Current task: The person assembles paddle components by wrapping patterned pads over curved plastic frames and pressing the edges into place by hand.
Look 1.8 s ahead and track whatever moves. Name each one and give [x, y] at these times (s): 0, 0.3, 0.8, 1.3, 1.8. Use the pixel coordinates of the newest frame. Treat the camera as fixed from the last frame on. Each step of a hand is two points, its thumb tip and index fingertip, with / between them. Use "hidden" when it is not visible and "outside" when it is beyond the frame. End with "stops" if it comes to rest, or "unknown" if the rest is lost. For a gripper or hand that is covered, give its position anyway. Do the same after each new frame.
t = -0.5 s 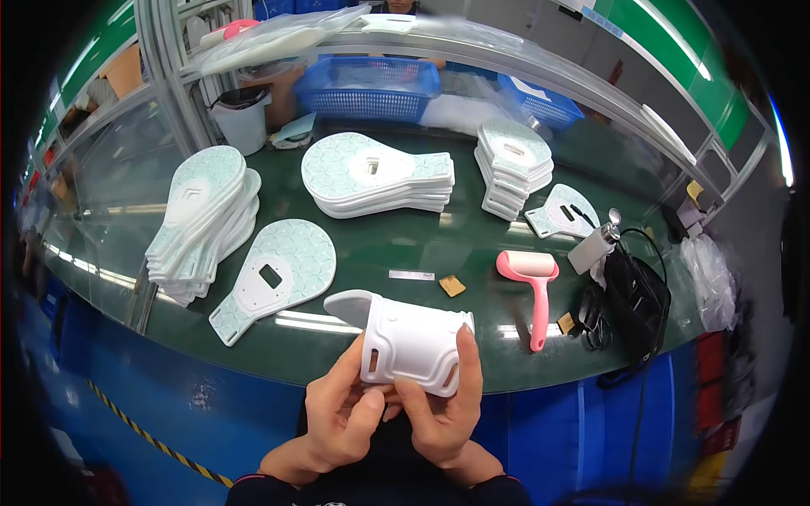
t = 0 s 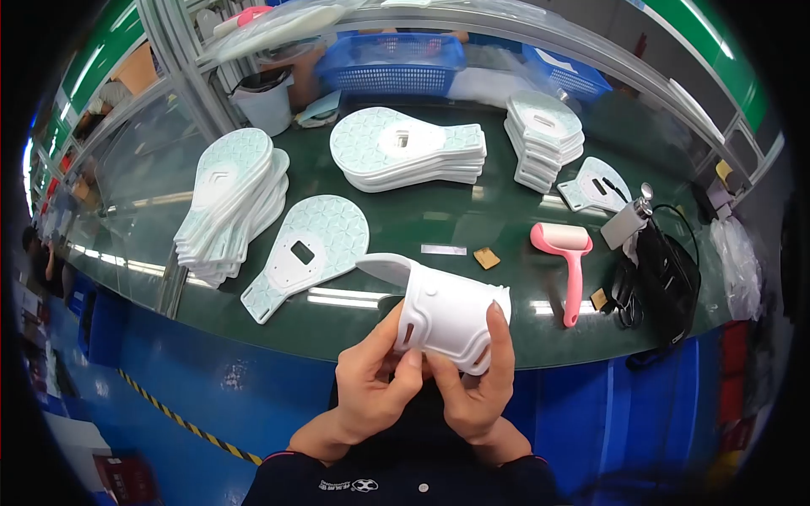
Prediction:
right hand: [432, 353]/[484, 302] [433, 354]/[481, 300] [429, 352]/[473, 297] [422, 361]/[464, 304] [419, 368]/[460, 312]

